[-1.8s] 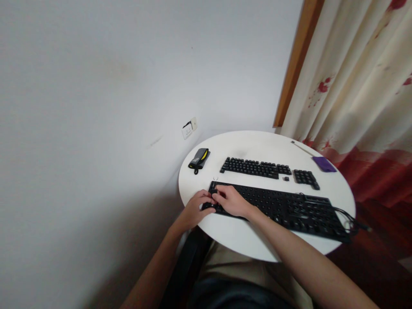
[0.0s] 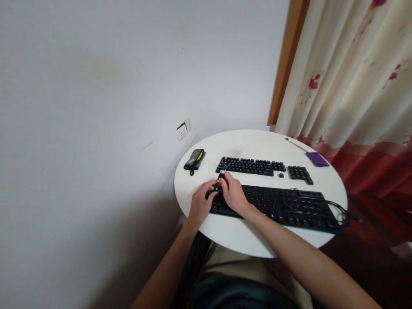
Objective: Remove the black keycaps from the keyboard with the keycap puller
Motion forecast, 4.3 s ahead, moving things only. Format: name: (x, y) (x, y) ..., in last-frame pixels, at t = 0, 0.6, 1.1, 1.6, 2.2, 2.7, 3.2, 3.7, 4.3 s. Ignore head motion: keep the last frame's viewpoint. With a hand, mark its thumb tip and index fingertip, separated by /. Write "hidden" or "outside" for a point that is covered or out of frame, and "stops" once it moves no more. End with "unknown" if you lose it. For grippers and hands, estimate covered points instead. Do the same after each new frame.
wire keycap puller with black handle: (221, 178) (230, 172) (246, 162) (246, 161) (245, 161) (242, 163) (217, 186) (215, 194) (213, 189)
small black keycap: (216, 188) (211, 181) (221, 171) stops
left hand: (214, 191)/(217, 182) (212, 183)/(212, 175) (226, 176)/(224, 171) (224, 177)/(222, 169) (223, 174)/(220, 163) (223, 174)/(220, 162) (210, 181)/(213, 180) (210, 208)/(212, 201) (217, 212)/(217, 207)
right hand: (221, 179)/(221, 184) (229, 172)/(230, 179) (243, 161)/(243, 167) (243, 160)/(242, 167) (243, 161)/(241, 167) (239, 162)/(238, 169) (217, 191)/(225, 198) (217, 204)/(223, 208) (213, 196)/(218, 204)

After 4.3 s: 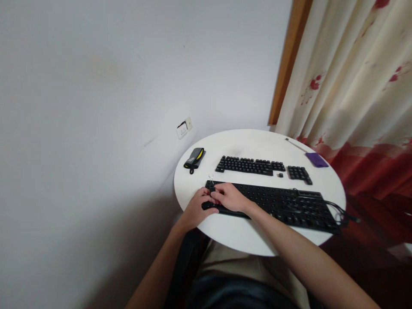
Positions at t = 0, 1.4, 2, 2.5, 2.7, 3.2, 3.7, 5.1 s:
wire keycap puller with black handle: (212, 188) (235, 167) (246, 162) (251, 159) (251, 158) (250, 158) (251, 159) (248, 180)
left hand: (216, 211)/(216, 205) (226, 171)/(227, 167) (220, 171)/(217, 167) (231, 175)/(231, 174) (231, 175)/(231, 175) (227, 173)/(228, 172) (225, 172)/(227, 165) (244, 219)/(246, 212)
right hand: (213, 194)/(217, 202) (232, 167)/(229, 170) (243, 160)/(237, 164) (249, 157)/(243, 160) (249, 158)/(243, 160) (249, 157)/(244, 160) (249, 157)/(243, 160) (244, 182)/(246, 186)

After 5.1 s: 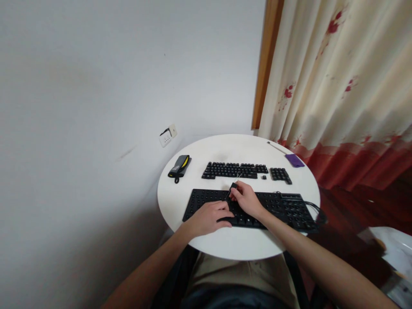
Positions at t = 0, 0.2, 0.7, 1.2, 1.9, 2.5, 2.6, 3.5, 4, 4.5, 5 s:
wire keycap puller with black handle: (234, 186) (235, 186) (235, 186) (236, 186) (243, 180) (251, 177) (251, 176) (254, 175) stops
long black spacebar keycap: hidden hidden hidden (219, 216) (215, 169) (229, 183) (229, 182) (228, 180) stops
left hand: (232, 226)/(234, 219) (232, 226)/(232, 219) (231, 224)/(231, 218) (224, 211)/(229, 211) (215, 173)/(218, 162) (231, 186)/(233, 183) (231, 185)/(233, 181) (225, 181)/(225, 178) (226, 180)/(226, 178) (225, 175)/(225, 170) (223, 177)/(224, 173)
right hand: (231, 188)/(232, 192) (232, 188)/(233, 192) (232, 187)/(234, 191) (232, 187)/(234, 191) (239, 181)/(240, 185) (248, 177)/(247, 181) (248, 176)/(248, 180) (251, 175)/(250, 179) stops

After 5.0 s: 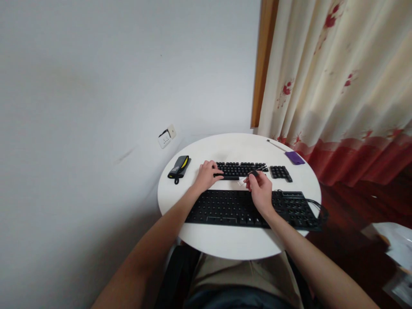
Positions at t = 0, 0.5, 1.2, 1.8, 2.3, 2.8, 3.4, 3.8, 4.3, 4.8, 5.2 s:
wire keycap puller with black handle: (253, 174) (253, 174) (253, 174) (250, 192) (243, 211) (249, 201) (259, 199) (262, 198) stops
small black keycap: (242, 222) (242, 222) (242, 222) (242, 222) (242, 220) (243, 218) (242, 218) (236, 195) (244, 177) (242, 177) (240, 177)
left hand: (223, 177)/(223, 173) (224, 179)/(225, 176) (218, 172)/(219, 165) (231, 202)/(236, 203) (244, 230)/(243, 220) (248, 224)/(244, 220) (246, 223)/(244, 218) (239, 198)/(239, 194) (248, 181)/(247, 179) (245, 181)/(245, 177) (243, 180)/(243, 177)
right hand: (250, 174)/(250, 178) (249, 174)/(249, 178) (249, 174)/(249, 178) (248, 192)/(250, 200) (243, 216)/(242, 223) (246, 202)/(248, 212) (259, 199)/(256, 207) stops

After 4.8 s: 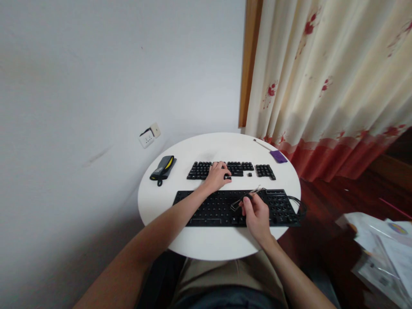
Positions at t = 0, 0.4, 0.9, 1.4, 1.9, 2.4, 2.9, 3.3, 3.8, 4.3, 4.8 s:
wire keycap puller with black handle: (247, 197) (246, 197) (248, 197) (239, 203) (238, 207) (242, 202) (239, 206) (241, 205) (241, 205) (242, 205) (247, 202)
left hand: (231, 181)/(231, 177) (229, 180)/(230, 177) (230, 172)/(231, 167) (229, 199)/(236, 204) (237, 227)/(236, 221) (236, 224)/(235, 219) (236, 223)/(236, 219) (235, 223)/(235, 220) (233, 222)/(235, 219) (234, 222)/(235, 218) (236, 219)/(234, 222)
right hand: (245, 198)/(242, 205) (245, 198)/(242, 205) (247, 196)/(244, 203) (237, 206)/(237, 211) (237, 212)/(237, 218) (239, 205)/(240, 212) (237, 211)/(239, 217) (238, 209)/(238, 215) (239, 209)/(240, 216) (240, 209)/(241, 217) (245, 204)/(243, 211)

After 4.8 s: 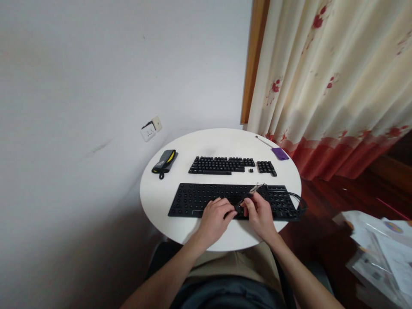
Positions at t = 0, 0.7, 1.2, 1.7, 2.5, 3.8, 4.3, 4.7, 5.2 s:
small black keycap: (238, 209) (232, 206) (231, 208) (232, 206) (235, 208) (225, 198) (222, 199) (221, 198) (231, 176)
left hand: (236, 213)/(235, 216) (234, 210)/(235, 202) (234, 212)/(235, 206) (232, 210)/(238, 202) (232, 211)/(239, 202) (222, 198)/(224, 196) (220, 198)/(225, 198) (219, 198)/(226, 202) (232, 181)/(232, 179)

